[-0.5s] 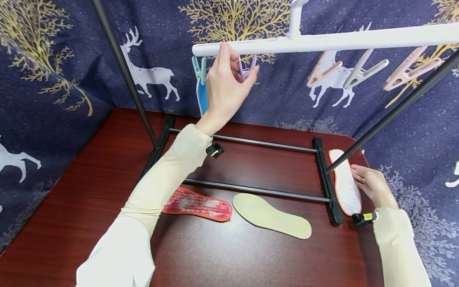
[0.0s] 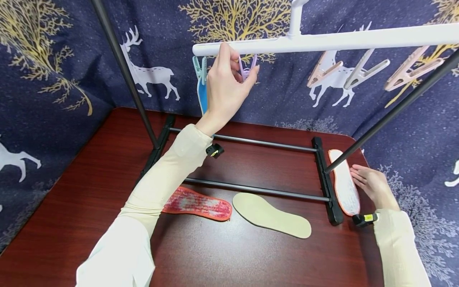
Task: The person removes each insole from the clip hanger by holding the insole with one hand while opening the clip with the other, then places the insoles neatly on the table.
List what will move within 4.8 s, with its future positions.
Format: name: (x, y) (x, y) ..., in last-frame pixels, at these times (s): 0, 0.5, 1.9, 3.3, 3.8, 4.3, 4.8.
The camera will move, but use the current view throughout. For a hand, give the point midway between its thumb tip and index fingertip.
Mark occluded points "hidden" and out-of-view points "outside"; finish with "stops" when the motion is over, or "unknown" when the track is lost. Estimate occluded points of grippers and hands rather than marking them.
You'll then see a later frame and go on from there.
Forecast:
left hand: (247, 62) (248, 62) (247, 62) (249, 66) (250, 72) stops

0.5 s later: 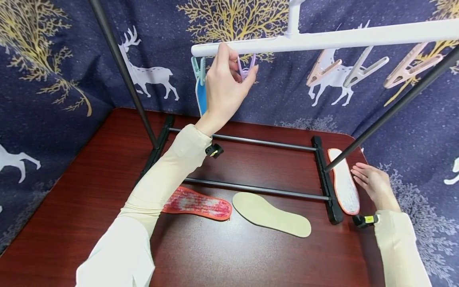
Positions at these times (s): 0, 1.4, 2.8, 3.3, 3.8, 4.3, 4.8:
left hand: (246, 61) (246, 61) (247, 66) (248, 72) (250, 73) stops
right hand: (359, 167) (391, 164) (338, 153) (313, 158) (302, 159) (294, 159) (290, 158)

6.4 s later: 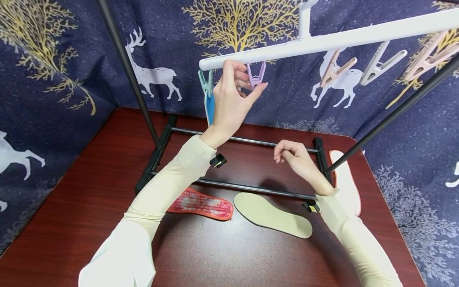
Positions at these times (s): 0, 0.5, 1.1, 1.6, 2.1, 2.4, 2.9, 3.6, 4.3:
left hand: (256, 76) (257, 83) (257, 88) stops
right hand: (277, 153) (274, 152) (270, 149) (265, 145) (258, 141) (257, 142) (252, 140) (241, 141) (228, 142)

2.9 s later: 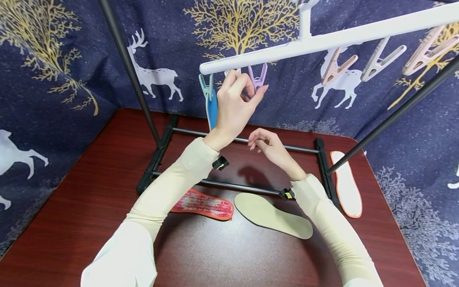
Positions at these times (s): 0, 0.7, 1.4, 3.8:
beige insole with blue side: (212, 112) (212, 112) (212, 112) (221, 122)
white clip hanger: (304, 46) (304, 45) (305, 45) (315, 47)
left hand: (258, 90) (258, 91) (258, 90) (269, 94)
right hand: (252, 140) (241, 141) (228, 142) (231, 140)

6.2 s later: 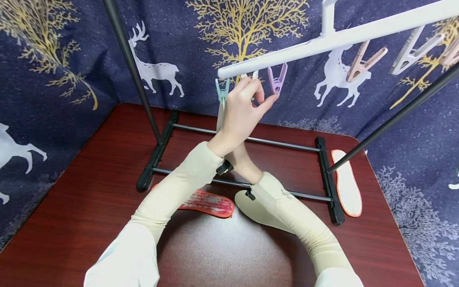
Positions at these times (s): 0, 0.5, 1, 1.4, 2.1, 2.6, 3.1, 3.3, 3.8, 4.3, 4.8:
beige insole with blue side: hidden hidden (225, 131) (222, 129) (221, 130) (221, 130) (220, 131) (219, 131) (217, 132) stops
left hand: (268, 99) (252, 94) (229, 82) (208, 72) (187, 74) (199, 93) (221, 94) (222, 91) (224, 87) (227, 85) (223, 89)

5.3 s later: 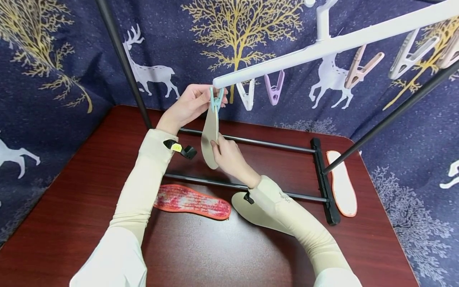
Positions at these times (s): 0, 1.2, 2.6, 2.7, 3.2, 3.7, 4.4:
beige insole with blue side: (210, 136) (212, 135) (210, 136) (210, 136) (209, 140) (214, 141) (225, 138)
left hand: (216, 92) (220, 88) (210, 89) (210, 90) (208, 86) (209, 86) (207, 79)
right hand: (210, 139) (212, 137) (210, 139) (210, 140) (211, 143) (216, 144) (229, 144)

